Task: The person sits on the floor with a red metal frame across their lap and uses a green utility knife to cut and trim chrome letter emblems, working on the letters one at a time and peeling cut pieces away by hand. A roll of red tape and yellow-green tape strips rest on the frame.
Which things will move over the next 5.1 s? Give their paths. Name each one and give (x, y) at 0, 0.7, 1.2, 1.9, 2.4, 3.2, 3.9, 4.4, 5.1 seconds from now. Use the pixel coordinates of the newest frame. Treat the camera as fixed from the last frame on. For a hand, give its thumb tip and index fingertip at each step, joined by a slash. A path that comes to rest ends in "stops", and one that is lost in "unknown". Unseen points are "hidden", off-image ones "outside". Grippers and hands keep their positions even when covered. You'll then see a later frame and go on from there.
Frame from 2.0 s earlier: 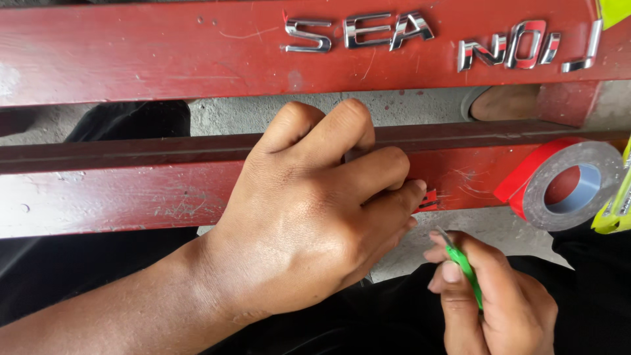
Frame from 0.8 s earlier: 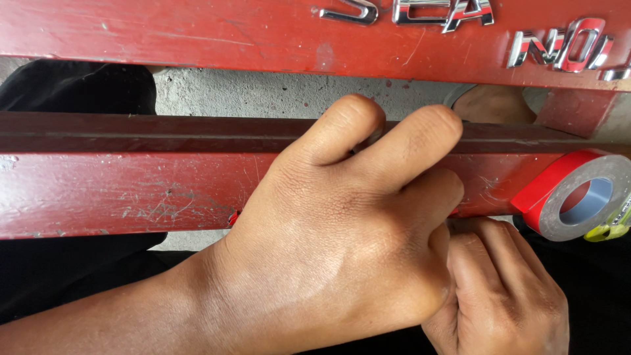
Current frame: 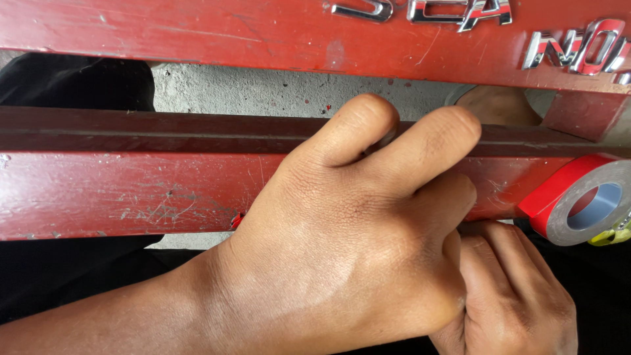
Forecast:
left hand: (418, 315)/(385, 267) (425, 312)/(399, 258) (422, 311)/(401, 254) (430, 309)/(401, 262) (429, 284)/(405, 243) (433, 260)/(392, 255) (442, 250)/(406, 249) (453, 250)/(409, 252) (454, 247)/(408, 255)
right hand: (423, 264)/(448, 229) (434, 280)/(449, 235) (442, 284)/(447, 236) (458, 264)/(467, 225) (479, 267)/(494, 265) (483, 265)/(472, 227) (475, 267)/(471, 231) (474, 267)/(471, 234) (461, 256)/(458, 231)

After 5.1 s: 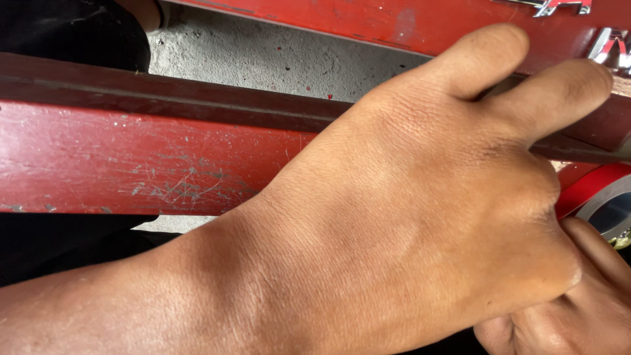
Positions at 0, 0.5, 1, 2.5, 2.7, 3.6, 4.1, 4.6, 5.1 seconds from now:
green utility knife: hidden hidden hidden hidden hidden (561, 266) outside outside outside
left hand: (501, 254)/(449, 259) (494, 226)/(444, 225) (446, 222)/(423, 212) (469, 226)/(447, 208) (463, 225)/(442, 207) (475, 238)/(452, 213) unknown
right hand: (477, 260)/(476, 235) (477, 248)/(477, 223) (461, 226)/(467, 204) (481, 248)/(475, 224) (478, 249)/(471, 228) (547, 263)/(528, 266) (605, 335)/outside outside (610, 336)/outside

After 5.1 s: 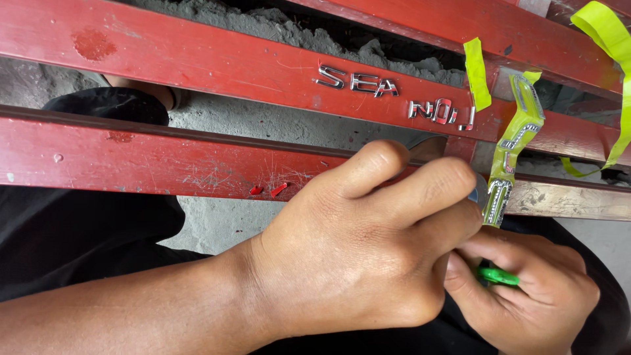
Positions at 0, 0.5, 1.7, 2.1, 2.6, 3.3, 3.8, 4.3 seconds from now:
green utility knife: (497, 276) hidden hidden (539, 266) (521, 299) (527, 287) (499, 277) (494, 288)
chrome letter with red tape backing: (469, 232) (472, 242) (504, 274) (472, 240) hidden hidden hidden hidden
left hand: (410, 282)/(401, 256) (456, 282)/(480, 234) (486, 312)/(515, 273) (432, 273)/(451, 241) (419, 302)/(411, 259) (395, 313)/(407, 279) (399, 304)/(406, 253) (420, 307)/(406, 266)
right hand: (447, 249)/(464, 229) (489, 249)/(482, 239) (490, 270)/(493, 253) (518, 263)/(523, 247) (460, 256)/(481, 238) (468, 252)/(479, 236) (454, 240)/(469, 212) (454, 248)/(455, 229)

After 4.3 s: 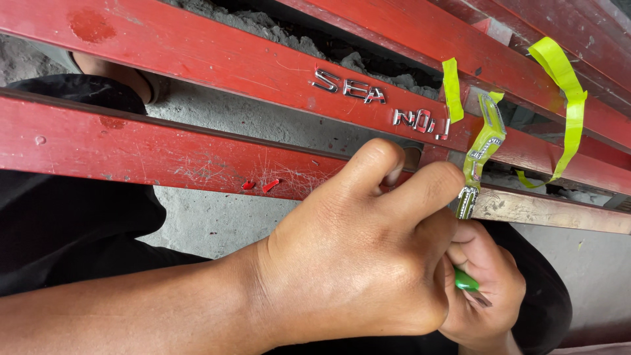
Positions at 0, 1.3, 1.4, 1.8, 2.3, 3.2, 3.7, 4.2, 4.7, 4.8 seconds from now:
green utility knife: (465, 281) (495, 274) (488, 278) (506, 292) (470, 291) (446, 287) (481, 291) hidden hidden hidden
chrome letter with red tape backing: hidden (447, 215) (454, 223) (488, 256) (490, 247) (431, 262) (482, 259) (453, 254) (461, 257) (459, 259)
left hand: (409, 293)/(397, 255) (412, 248)/(414, 225) (424, 252)/(425, 227) (465, 264)/(465, 252) (489, 285)/(489, 234) (471, 300)/(489, 270) (439, 284)/(463, 250) (401, 281)/(428, 255) (393, 304)/(420, 274) (388, 307)/(418, 275)
right hand: (431, 246)/(433, 229) (471, 268)/(484, 257) (455, 269)/(476, 258) (456, 288)/(464, 282) (416, 310)/(426, 298) (402, 278)/(396, 279) (464, 287)/(440, 269) (443, 267)/(433, 263) (451, 271)/(444, 253) (451, 275)/(443, 255)

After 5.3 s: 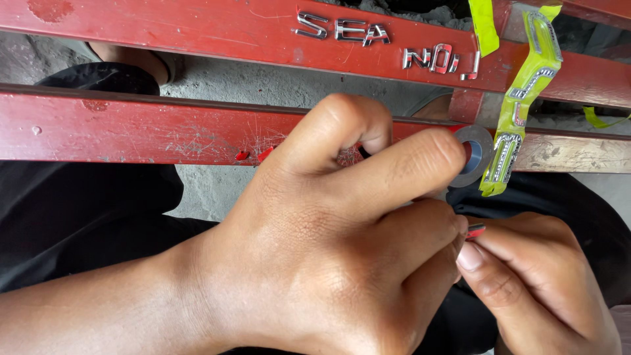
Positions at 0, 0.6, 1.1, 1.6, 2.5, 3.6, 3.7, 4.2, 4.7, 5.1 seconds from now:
green utility knife: hidden hidden (516, 238) (515, 243) (514, 264) (494, 260) (491, 258) (487, 260) (476, 264) (465, 267)
chrome letter with red tape backing: (474, 231) (469, 220) hidden hidden (500, 270) (490, 236) (487, 235) (471, 232) (454, 230) (451, 234)
left hand: (374, 271)/(391, 250) (370, 286)/(391, 251) (377, 270)/(367, 230) (368, 291)/(371, 230) (501, 322)/(528, 267) (494, 295)/(526, 266) (494, 292)/(523, 266) (477, 287)/(508, 274) (469, 283)/(491, 264) (442, 252)/(459, 225)
right hand: (460, 250)/(460, 231) (475, 264)/(466, 242) (498, 230)/(481, 220) (458, 228)/(479, 212) (549, 262)/(472, 235) (523, 232)/(441, 204) (515, 231)/(437, 203) (491, 232)/(428, 206) (463, 226)/(414, 210) (455, 225)/(413, 215)

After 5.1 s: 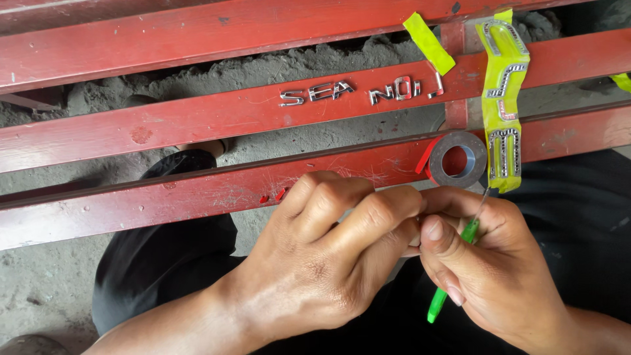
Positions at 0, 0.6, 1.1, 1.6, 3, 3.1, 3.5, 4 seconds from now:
green utility knife: (457, 259) (468, 258) (472, 259) (492, 264) (535, 253) (531, 253) (531, 264) (546, 286)
chrome letter with red tape backing: (420, 229) (421, 234) (431, 244) (463, 256) (501, 279) (497, 276) (487, 287) (486, 312)
left hand: (407, 245)/(409, 220) (389, 251)/(404, 241) (406, 261)/(414, 247) (372, 249)/(365, 250) (421, 315)/(445, 301) (424, 312)/(454, 301) (447, 328)/(457, 313) (454, 340)/(452, 333)
right hand: (435, 223)/(406, 221) (424, 266)/(402, 229) (431, 274)/(406, 229) (482, 282)/(437, 233) (517, 317)/(484, 249) (510, 315)/(480, 247) (486, 321)/(476, 259) (490, 311)/(479, 283)

